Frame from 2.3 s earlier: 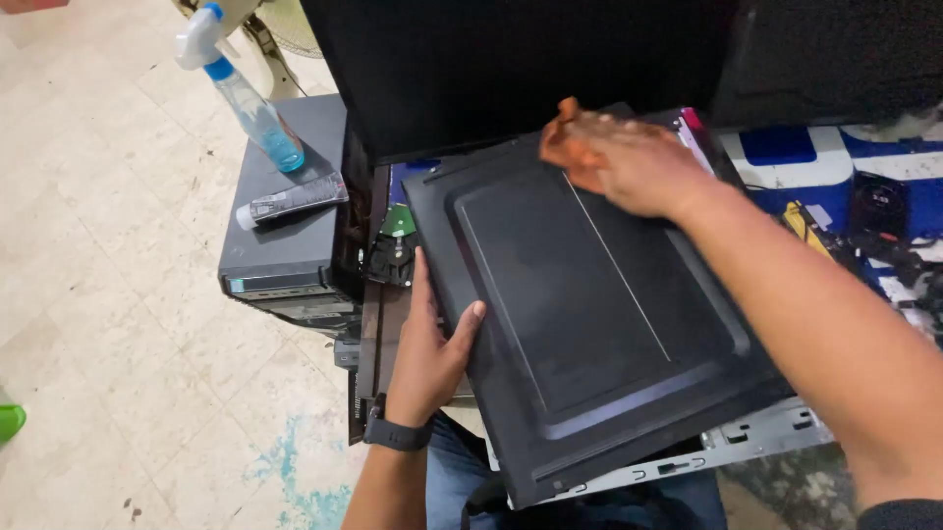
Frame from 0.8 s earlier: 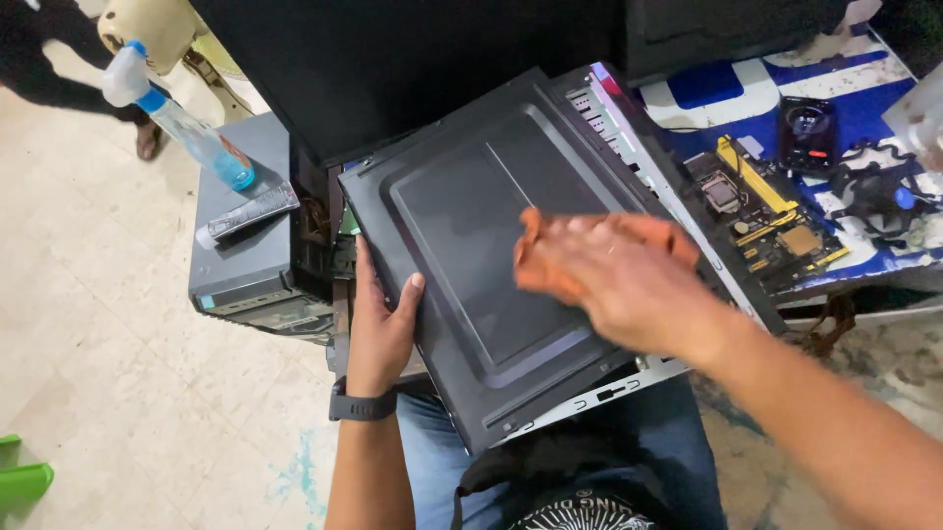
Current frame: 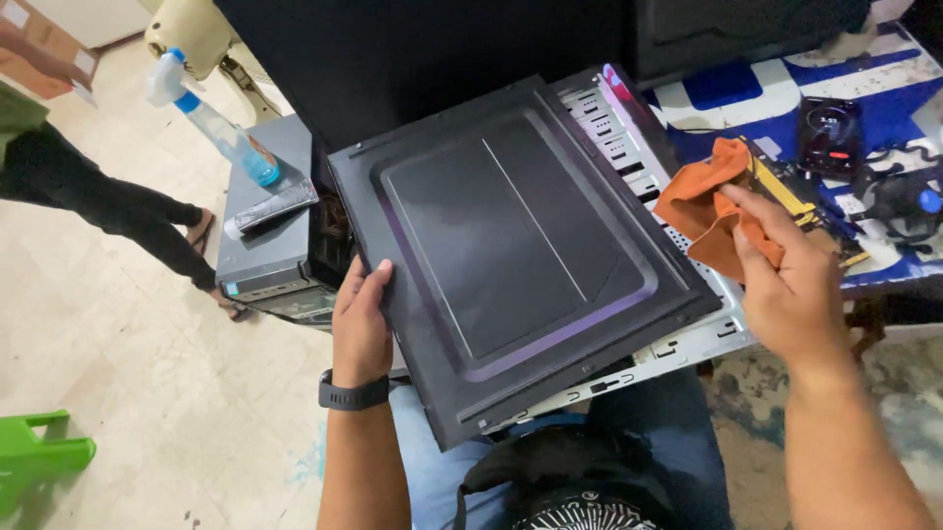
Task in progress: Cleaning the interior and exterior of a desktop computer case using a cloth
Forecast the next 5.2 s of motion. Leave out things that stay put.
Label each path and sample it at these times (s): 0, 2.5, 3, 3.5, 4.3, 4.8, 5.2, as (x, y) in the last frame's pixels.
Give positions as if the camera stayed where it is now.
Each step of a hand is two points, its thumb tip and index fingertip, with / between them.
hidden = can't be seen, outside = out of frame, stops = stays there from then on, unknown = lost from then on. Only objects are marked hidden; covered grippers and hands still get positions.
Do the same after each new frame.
orange cleaning cloth: (716, 211) hidden hidden (645, 216) (621, 213) (555, 166) (489, 90)
black computer case side panel: (508, 250) (349, 391) (361, 381) hidden hidden hidden hidden
left hand: (383, 265)/(391, 243) (336, 391)/(337, 390) (359, 388)/(358, 384) (360, 401)/(353, 402) (320, 376)/(309, 366) (452, 187)/(405, 136) (467, 216)/(408, 133)

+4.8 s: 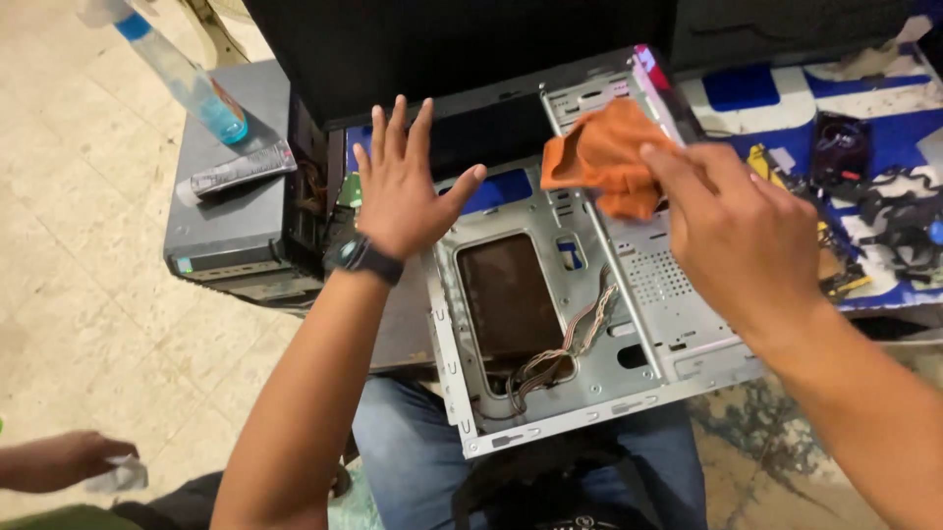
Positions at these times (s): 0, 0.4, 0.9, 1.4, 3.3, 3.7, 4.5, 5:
orange cleaning cloth: (611, 158) (534, 59) (576, 61) (693, 210) (533, 238) (476, 195) (493, 217) (532, 279)
left hand: (480, 169)/(428, 102) (485, 202)/(429, 99) (480, 182)/(434, 103) (484, 179)/(436, 105) (475, 147)/(440, 112) (479, 148)/(443, 117) unknown
right hand: (675, 178)/(647, 154) (542, 72)/(520, 64) (627, 72)/(581, 54) (756, 246)/(706, 223) (624, 233)/(560, 237) (478, 195)/(499, 198) (536, 243)/(499, 238) (517, 277)/(520, 278)

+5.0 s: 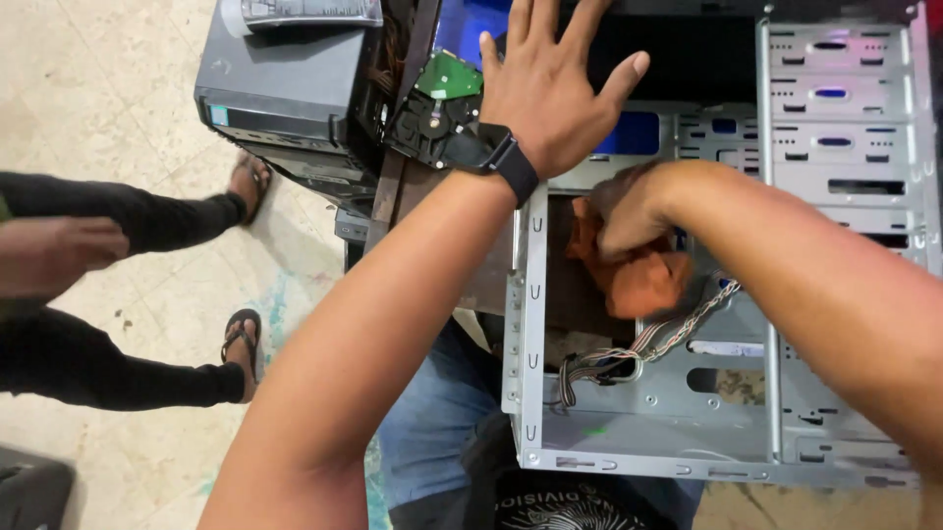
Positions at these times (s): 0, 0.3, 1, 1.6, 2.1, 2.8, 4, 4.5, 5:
orange cleaning cloth: (631, 265) (661, 87) (634, 116) (613, 137) (610, 46) (609, 84) (584, 188) (595, 196) (582, 214)
right hand: (615, 259)/(613, 257) (665, 136)/(656, 94) (579, 141)/(572, 125) (598, 149)/(639, 124) (612, 87)/(616, 86) (628, 103)/(625, 100) (609, 201)/(562, 162) (623, 200)/(584, 167) (591, 218)/(572, 220)

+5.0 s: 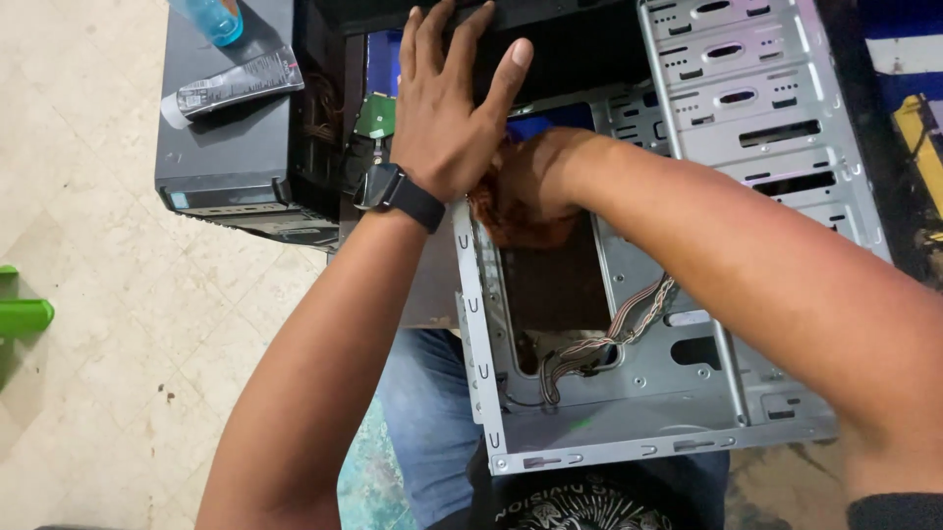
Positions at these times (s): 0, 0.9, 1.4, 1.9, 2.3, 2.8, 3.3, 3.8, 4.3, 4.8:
orange cleaning cloth: (523, 215) (543, 238) (567, 204) (554, 202) (555, 172) (542, 195) (507, 199) (512, 180) (511, 182) (523, 196)
right hand: (529, 218)/(518, 222) (517, 233)/(486, 200) (582, 190)/(549, 126) (575, 173)/(560, 150) (578, 155)/(570, 122) (535, 198)/(540, 173) (501, 182)/(487, 154) (503, 157)/(515, 145) (509, 161)/(511, 145) (517, 173)/(507, 153)

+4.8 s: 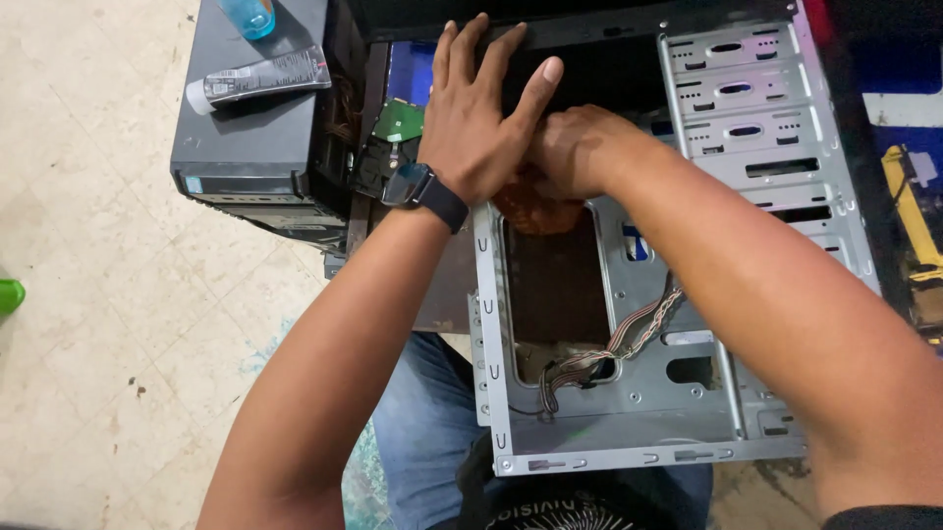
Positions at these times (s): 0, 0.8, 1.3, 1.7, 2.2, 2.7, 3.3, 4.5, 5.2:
orange cleaning cloth: (538, 206) (562, 198) (546, 200) (578, 198) (582, 199) (557, 237) (578, 186) (582, 202) (565, 205)
right hand: (535, 184)/(525, 164) (577, 189)/(537, 167) (516, 214)/(522, 187) (592, 208)/(549, 149) (573, 211)/(557, 159) (530, 225)/(516, 202) (567, 201)/(549, 137) (614, 232)/(544, 181) (625, 228)/(532, 171)

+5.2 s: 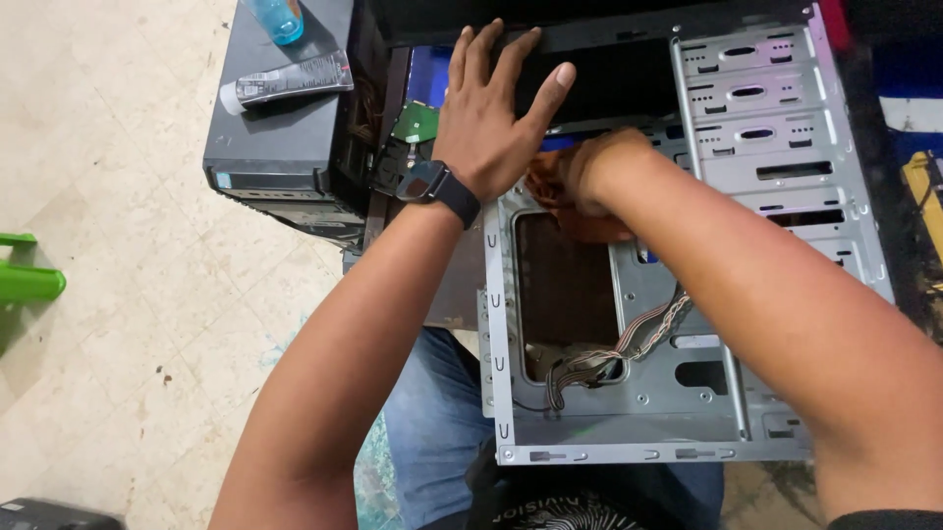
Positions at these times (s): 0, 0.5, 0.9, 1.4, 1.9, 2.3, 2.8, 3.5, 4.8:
orange cleaning cloth: (575, 206) (591, 116) (548, 182) (552, 209) (551, 215) (584, 195) (628, 252) (613, 208) (539, 134)
left hand: (559, 83)/(538, 34) (557, 82)/(534, 36) (555, 82)/(535, 37) (557, 85)/(537, 35) (558, 83)/(539, 33) (558, 81)/(540, 35) (560, 83)/(542, 34) (557, 81)/(536, 37) (537, 69)/(543, 39)
right hand: (632, 229)/(543, 172) (599, 153)/(593, 130) (535, 192)/(548, 188) (571, 212)/(562, 221) (567, 227)/(532, 221) (586, 209)/(583, 193) (607, 255)/(562, 190) (634, 226)/(598, 157) (541, 108)/(539, 54)

